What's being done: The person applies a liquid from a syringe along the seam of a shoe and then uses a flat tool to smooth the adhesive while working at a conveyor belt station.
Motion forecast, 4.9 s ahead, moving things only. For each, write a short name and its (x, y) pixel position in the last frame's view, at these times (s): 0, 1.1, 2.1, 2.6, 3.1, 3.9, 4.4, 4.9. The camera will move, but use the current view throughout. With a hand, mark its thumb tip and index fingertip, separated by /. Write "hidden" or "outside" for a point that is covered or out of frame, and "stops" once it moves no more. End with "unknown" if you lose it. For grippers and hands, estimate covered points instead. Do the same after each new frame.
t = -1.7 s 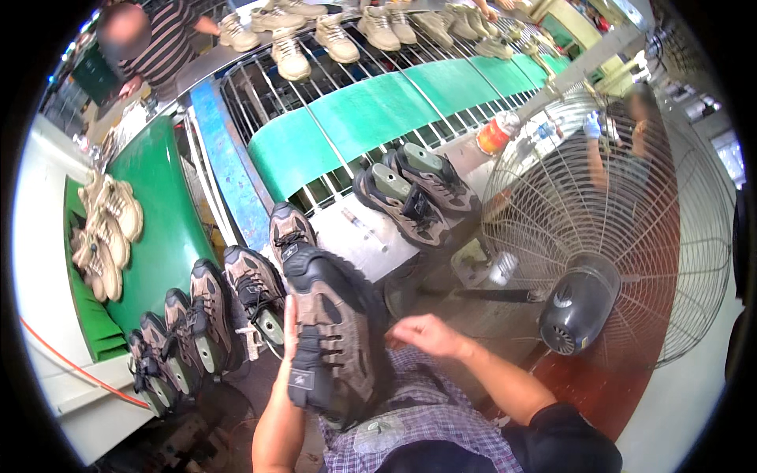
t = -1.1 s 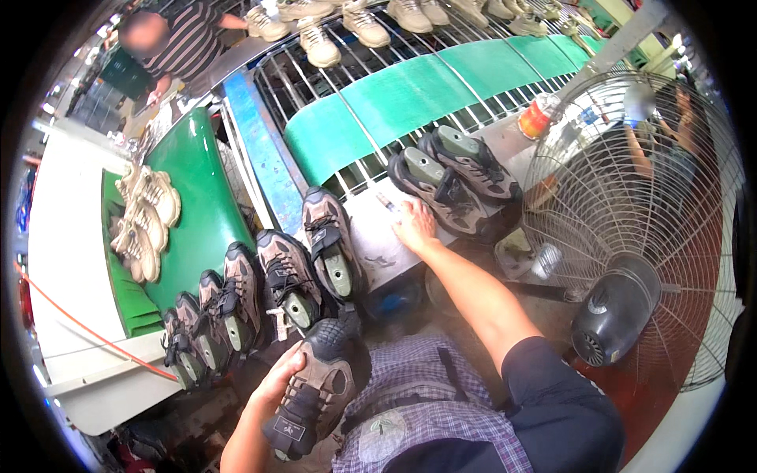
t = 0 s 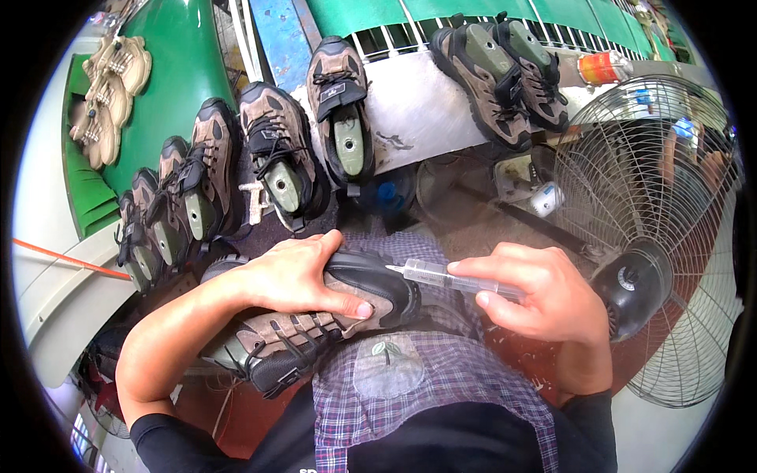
brown and black hiking shoe: (313, 319) (314, 314) (469, 134) (446, 81) (561, 60) stops
clear plastic syringe: (452, 279) (524, 198) (628, 244) (641, 222) (655, 248) (680, 319) (711, 137) outside
brown and black hiking shoe: (480, 85) (480, 85) (480, 85) (480, 85) (485, 86) (497, 88) (481, 189) (355, 216)
left hand: (368, 315)/(326, 263) (357, 313)/(328, 248) (421, 101)/(420, 114) (392, 63)/(389, 76) (484, 114)/(502, 82) (489, 95)/(515, 67) (510, 291)/(459, 206) (340, 67)/(403, 71)
right hand: (487, 298)/(465, 269) (548, 270)/(536, 213) (595, 280)/(603, 246) (591, 273)/(597, 236) (583, 278)/(582, 238) (599, 309)/(600, 266) (644, 130)/(642, 100) (493, 40)/(463, 1)

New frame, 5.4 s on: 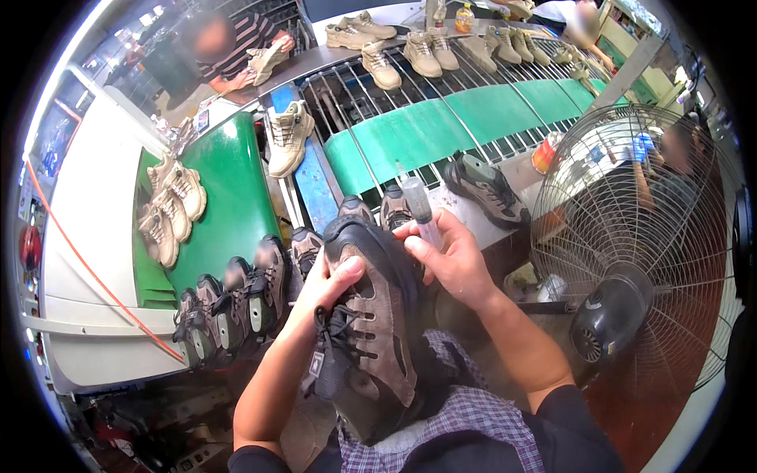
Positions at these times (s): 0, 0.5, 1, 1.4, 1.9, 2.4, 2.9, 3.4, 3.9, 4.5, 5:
clear plastic syringe: (420, 209) (410, 211) (420, 203) (404, 206) (396, 197) (395, 190) (449, 247) (446, 253) (436, 253) (444, 264) (452, 244)
brown and black hiking shoe: (369, 331) (371, 334) (382, 335) (383, 335) (385, 332) (387, 330) (374, 334) (372, 333) (372, 332) (374, 333) (361, 338)
left hand: (357, 257)/(352, 238) (389, 270)/(360, 235) (395, 274)/(369, 230) (397, 276)/(373, 235) (387, 261)/(355, 226) (389, 245)/(376, 223) (359, 241)/(353, 224) (352, 241)/(343, 221) (350, 239)/(343, 220) (352, 236)/(350, 224) (311, 240)/(345, 236)
right hand: (408, 242)/(411, 232) (408, 252)/(423, 228) (419, 249)/(427, 223) (414, 249)/(419, 224) (410, 240)/(416, 215) (407, 230)/(412, 209) (466, 276)/(457, 235) (466, 283)/(451, 238) (457, 276)/(443, 237) (475, 293)/(465, 255) (479, 290)/(463, 244)

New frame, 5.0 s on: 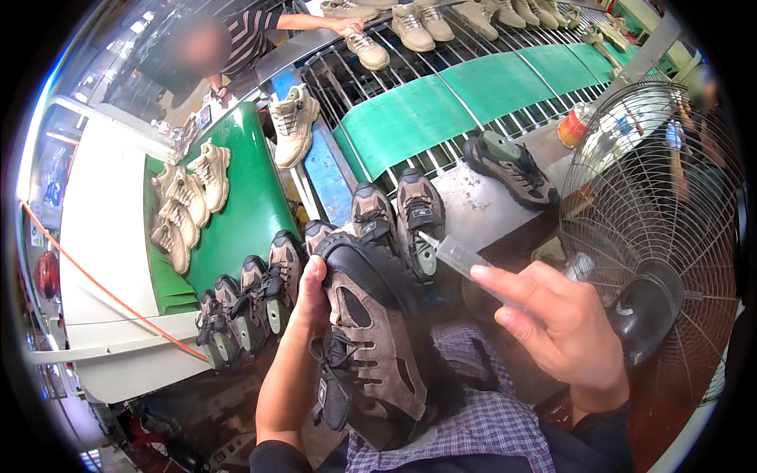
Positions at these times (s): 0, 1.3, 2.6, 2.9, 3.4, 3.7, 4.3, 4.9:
clear plastic syringe: (471, 265) (408, 274) (379, 209) (400, 204) (405, 212) (407, 206) (407, 222) (411, 221)
brown and black hiking shoe: (378, 343) (377, 342) (385, 345) (390, 344) (393, 348) (393, 349) (382, 348) (393, 347)
left hand: (313, 256)/(354, 239) (334, 259)/(361, 239) (332, 264)/(381, 243) (349, 257)/(397, 239) (363, 260)/(394, 239) (362, 267)/(395, 240) (336, 261)/(385, 245) (364, 255)/(397, 244)
right hand: (500, 316)/(483, 267) (473, 324)/(429, 281) (382, 265)/(384, 203) (407, 262)/(402, 195) (419, 267)/(408, 187) (427, 253)/(416, 186) (408, 276)/(411, 206) (412, 269)/(417, 202)

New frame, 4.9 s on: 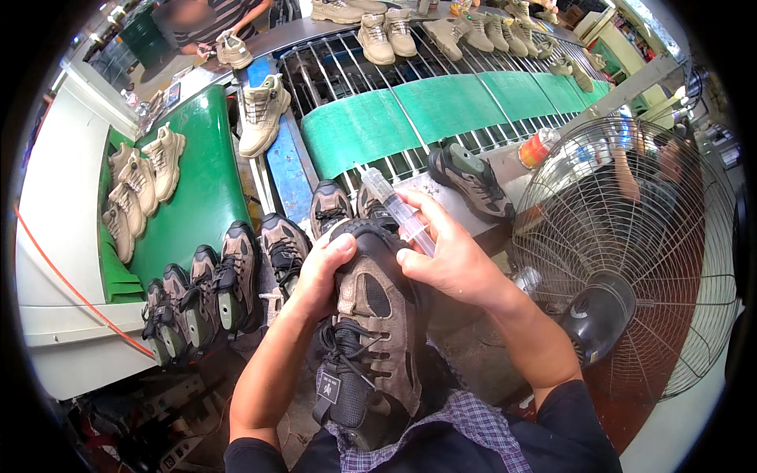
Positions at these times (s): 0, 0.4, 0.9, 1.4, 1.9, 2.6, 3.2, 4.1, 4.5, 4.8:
clear plastic syringe: (396, 209) (451, 198) (464, 193) (466, 194) (471, 219) (460, 331) (429, 364) (427, 363) (434, 359) (403, 353)
brown and black hiking shoe: (373, 333) (433, 319) (448, 319) (443, 322) (362, 339) (364, 387) (360, 397) stops
left hand: (351, 236)/(376, 233) (374, 222)/(396, 226) (404, 261)/(416, 238) (399, 289)/(412, 258) (355, 308)/(370, 280) (388, 338)/(383, 343) (399, 346)/(391, 356) (396, 342)/(385, 352) stops
right hand: (396, 254)/(400, 193) (463, 222)/(438, 205) (482, 226)/(453, 212) (486, 225)/(458, 216) (471, 256)/(471, 219) (475, 358)/(459, 315) (463, 379)/(435, 352) (473, 375)/(444, 352) (478, 373)/(452, 346) (446, 369)/(422, 341)

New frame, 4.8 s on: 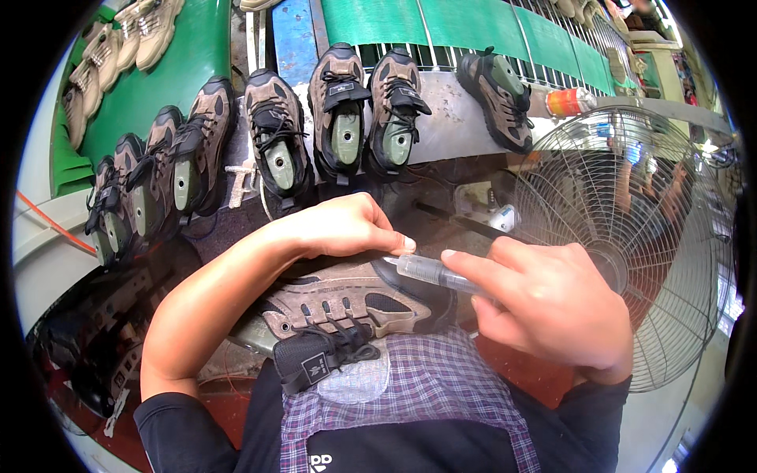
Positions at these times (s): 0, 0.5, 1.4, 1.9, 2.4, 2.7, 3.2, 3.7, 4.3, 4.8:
clear plastic syringe: (435, 272) (438, 270) (497, 304) (472, 229) (457, 222) (456, 220) (479, 220) (539, 273) (527, 278) (529, 252)
brown and black hiking shoe: (343, 310) (344, 308) (349, 303) (355, 300) (357, 296) (354, 297) (358, 292) (468, 154) (434, 107) (433, 106)
left hand: (408, 248)/(385, 256) (407, 245)/(383, 254) (402, 241)/(383, 251) (393, 234)/(385, 243) (367, 306)/(402, 232) (373, 303)/(400, 235) (386, 291)/(405, 235) (468, 99)/(455, 91) (425, 73)/(408, 72) (430, 65)/(396, 56)
right hand: (487, 304)/(467, 261) (488, 296)/(480, 265) (536, 327)/(525, 284) (470, 280)/(473, 223) (455, 278)/(456, 217) (452, 278)/(456, 215) (467, 273)/(477, 219) (513, 302)/(541, 268) (514, 300)/(535, 271) (520, 275)/(533, 247)

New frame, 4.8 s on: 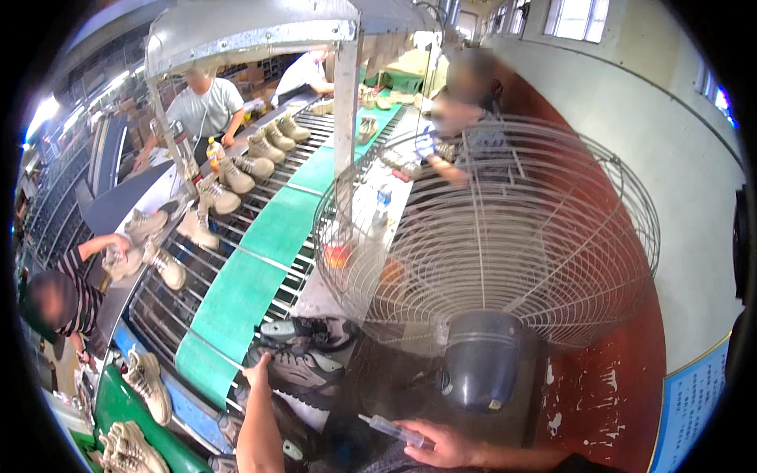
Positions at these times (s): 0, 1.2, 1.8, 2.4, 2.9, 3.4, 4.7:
clear plastic syringe: (396, 432) (407, 425) (423, 424) (341, 369) outside outside outside
brown and black hiking shoe: (298, 369) (289, 383) stops
brown and black hiking shoe: (310, 332) (311, 330) (301, 325) (286, 468) outside outside outside
left hand: (264, 354)/(250, 364) (298, 345)/(295, 309) (291, 338)/(293, 317) outside outside outside outside
right hand: (406, 451)/(397, 423) (417, 445)/(409, 418) (429, 444)/(426, 417) (355, 396)/(345, 380) outside outside/(298, 468) outside

